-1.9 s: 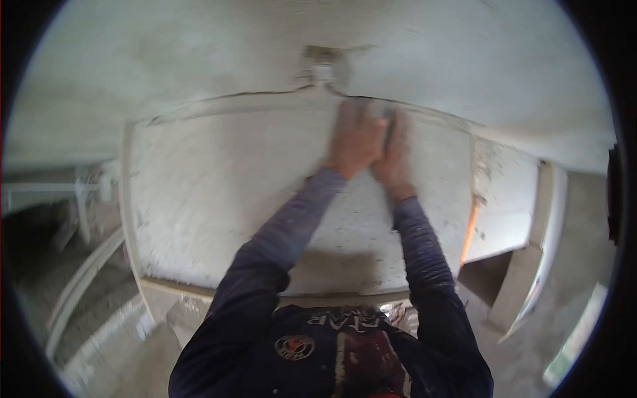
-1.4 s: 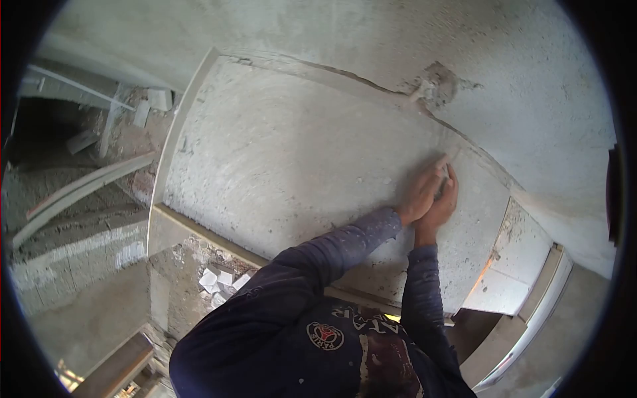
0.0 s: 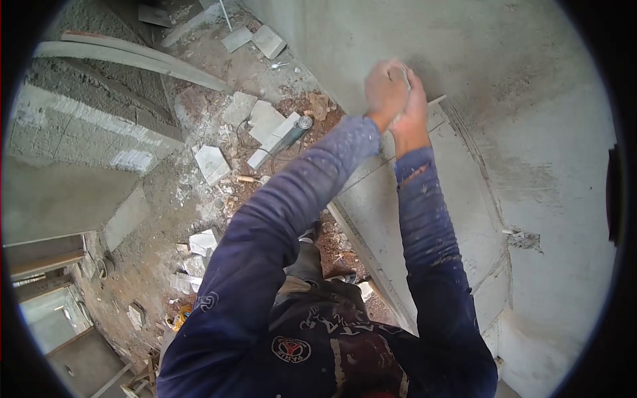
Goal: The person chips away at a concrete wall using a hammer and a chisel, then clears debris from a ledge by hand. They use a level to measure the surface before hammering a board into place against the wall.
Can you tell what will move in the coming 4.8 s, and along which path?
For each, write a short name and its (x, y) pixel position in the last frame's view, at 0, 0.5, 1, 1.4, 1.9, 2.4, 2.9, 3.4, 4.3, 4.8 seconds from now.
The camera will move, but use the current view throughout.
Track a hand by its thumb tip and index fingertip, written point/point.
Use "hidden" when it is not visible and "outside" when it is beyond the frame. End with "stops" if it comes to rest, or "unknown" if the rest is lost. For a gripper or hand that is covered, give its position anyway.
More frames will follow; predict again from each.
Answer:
claw hammer with orange handle: (456, 354) (456, 354) (456, 354) (456, 354) (456, 354) (456, 354) (456, 354) (462, 349) (466, 219) (450, 179)
left hand: (395, 67)/(400, 65) (353, 86)/(346, 94) (235, 109)/(237, 106) (396, 169)/(398, 157) (449, 303)/(454, 294) (462, 240)/(460, 216) (489, 283)/(498, 263) (433, 261)/(437, 255) (373, 249)/(343, 234) unknown
right hand: (408, 71)/(395, 63) (392, 68)/(391, 80) (401, 219)/(414, 190) (410, 259)/(433, 240) (434, 306)/(453, 288) (490, 284)/(501, 275) (496, 325)/(500, 326) (452, 351)/(451, 352) (466, 190)/(468, 173) (476, 176)/(482, 172)

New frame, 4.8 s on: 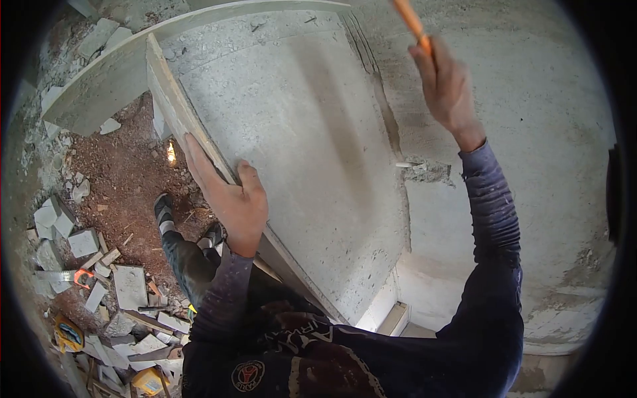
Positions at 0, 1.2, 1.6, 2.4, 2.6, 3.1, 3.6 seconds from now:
claw hammer with orange handle: (408, 15) (383, 58) outside (372, 11) (406, 20) (398, 21) (385, 21)
right hand: (418, 49)/(420, 53) (403, 84)/(406, 80) (410, 10)/(405, 14) (403, 46)/(411, 53) (398, 43)/(402, 42) (394, 45)/(401, 44) (393, 53)/(399, 60)

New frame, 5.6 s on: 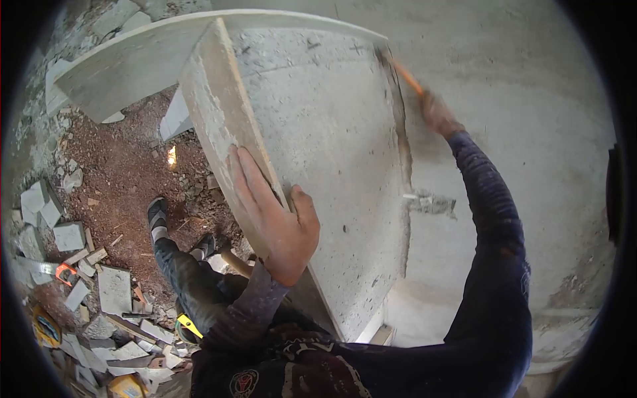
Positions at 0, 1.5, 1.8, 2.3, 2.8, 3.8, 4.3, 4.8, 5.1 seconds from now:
claw hammer with orange handle: (404, 75) (402, 76) (491, 57) (491, 81) (448, 69) (390, 195) (373, 221) (365, 200) (415, 211)
left hand: (293, 190)/(240, 151) (291, 190)/(239, 151) (293, 191)/(241, 152) (295, 192)/(242, 151) (296, 193)/(243, 152) (256, 227)/(231, 173) (41, 190)/(51, 158) (551, 47)/(572, 63) (520, 96)/(557, 113)
right hand: (418, 89)/(425, 92) (413, 92)/(422, 97) (446, 74)/(445, 76) (437, 72)/(441, 73) (434, 80)/(437, 77) (387, 230)/(390, 229) (347, 247)/(338, 246) (357, 196)/(352, 186) (409, 210)/(410, 205)

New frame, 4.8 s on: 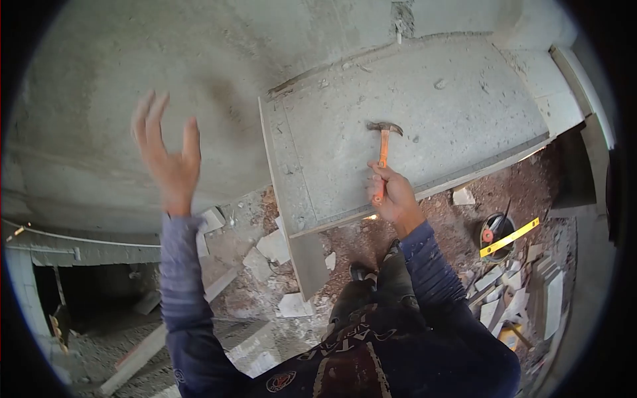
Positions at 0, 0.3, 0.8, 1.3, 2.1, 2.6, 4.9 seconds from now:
claw hammer with orange handle: (383, 152) (395, 102) (319, 88) (325, 85) (427, 85) (440, 91) (324, 89)
left hand: (190, 117)/(169, 93) outside outside outside outside outside outside
right hand: (378, 163)/(372, 162) (393, 109)/(388, 114) (316, 96)/(305, 109) (317, 90)/(303, 102) (416, 82)/(405, 86) (423, 76)/(411, 83) (328, 95)/(323, 105)

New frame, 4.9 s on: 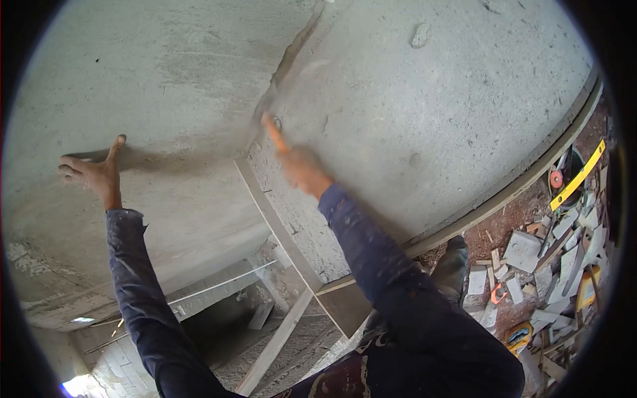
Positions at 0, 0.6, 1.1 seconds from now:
claw hammer with orange handle: (276, 135) (282, 122) (302, 95)
right hand: (281, 143)/(289, 149) (282, 141)/(289, 156) (288, 119)/(306, 123)

